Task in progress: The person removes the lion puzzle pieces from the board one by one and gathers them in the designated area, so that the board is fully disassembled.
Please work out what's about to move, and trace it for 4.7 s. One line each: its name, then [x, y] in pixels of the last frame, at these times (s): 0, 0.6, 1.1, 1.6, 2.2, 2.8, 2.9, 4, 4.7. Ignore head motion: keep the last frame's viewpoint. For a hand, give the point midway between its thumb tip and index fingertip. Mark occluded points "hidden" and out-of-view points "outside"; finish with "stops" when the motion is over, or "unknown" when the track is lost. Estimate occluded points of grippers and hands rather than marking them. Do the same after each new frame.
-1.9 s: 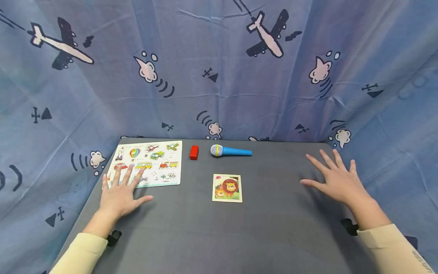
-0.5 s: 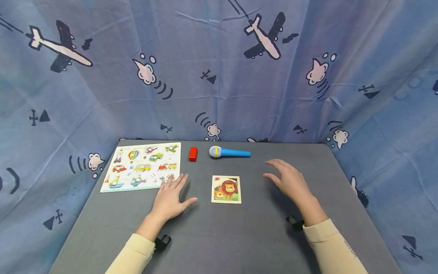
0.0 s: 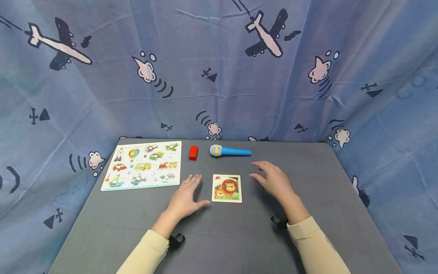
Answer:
cream puzzle piece with red spot: [218, 179] [218, 179] [218, 179] [218, 178] [218, 179] [218, 178] [219, 178] [220, 176] [239, 172]
left hand: [213, 188] [225, 192] [225, 192] [225, 191] stops
right hand: [258, 169] [238, 174] [227, 175] [225, 180] [225, 179] [225, 179] [225, 179] [226, 175] [245, 167]

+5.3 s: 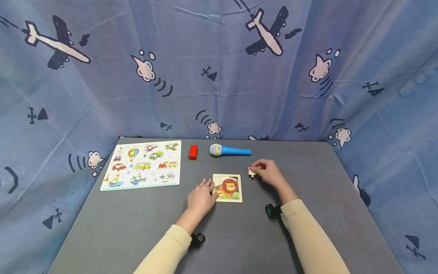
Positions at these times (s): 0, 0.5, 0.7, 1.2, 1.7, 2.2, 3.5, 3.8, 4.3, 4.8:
cream and brown mane puzzle piece: [227, 179] [227, 179] [227, 179] [227, 179] [227, 179] [227, 179] [226, 178] [234, 169] [256, 167] [265, 171]
right hand: [258, 168] [261, 169] [260, 167] [252, 165] [241, 170] [231, 176] [232, 178] [241, 168] [262, 165] [273, 168]

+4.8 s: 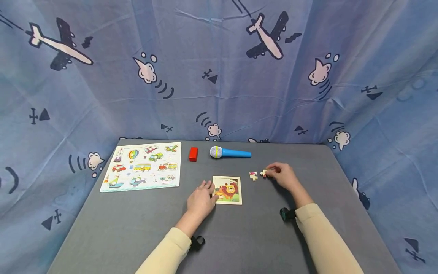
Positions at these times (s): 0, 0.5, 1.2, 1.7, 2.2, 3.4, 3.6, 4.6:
brown and green corner puzzle piece: [235, 181] [235, 181] [235, 181] [235, 181] [235, 181] [237, 179] [245, 177] [277, 176]
right hand: [273, 170] [274, 169] [257, 170] [243, 176] [238, 184] [245, 175] [252, 173] [283, 171]

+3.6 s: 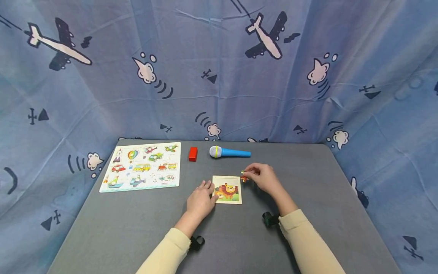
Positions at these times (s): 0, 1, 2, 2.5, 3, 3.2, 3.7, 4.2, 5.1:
brown and green corner puzzle piece: [244, 177] [276, 176] stops
right hand: [251, 173] [283, 170] [283, 166] [264, 166] [244, 173] [236, 176] [225, 184] stops

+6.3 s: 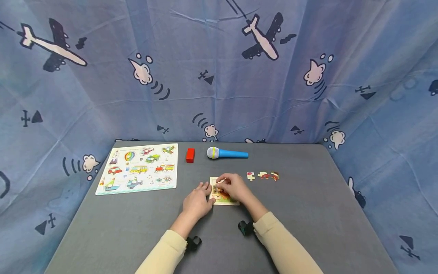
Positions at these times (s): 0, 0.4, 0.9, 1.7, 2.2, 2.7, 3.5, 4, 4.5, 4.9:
orange and green puzzle piece: [218, 188] [227, 185] [243, 184] [251, 187] stops
right hand: [224, 183] [234, 180] [248, 180] [259, 185] [259, 183] [246, 181] [228, 188] stops

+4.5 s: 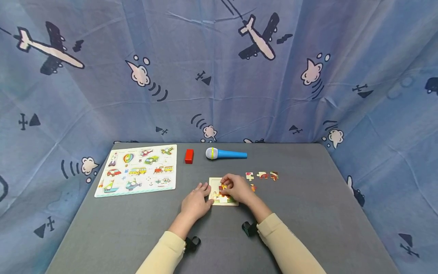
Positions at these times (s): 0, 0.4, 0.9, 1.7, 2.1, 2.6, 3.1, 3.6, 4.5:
orange lion face puzzle piece: [224, 189] [224, 188] [224, 189] [224, 189] [226, 183] [242, 182] [258, 184] [265, 188] [265, 189]
right hand: [228, 187] [229, 186] [229, 186] [229, 187] [232, 178] [248, 177] [264, 180] [272, 183] [264, 178]

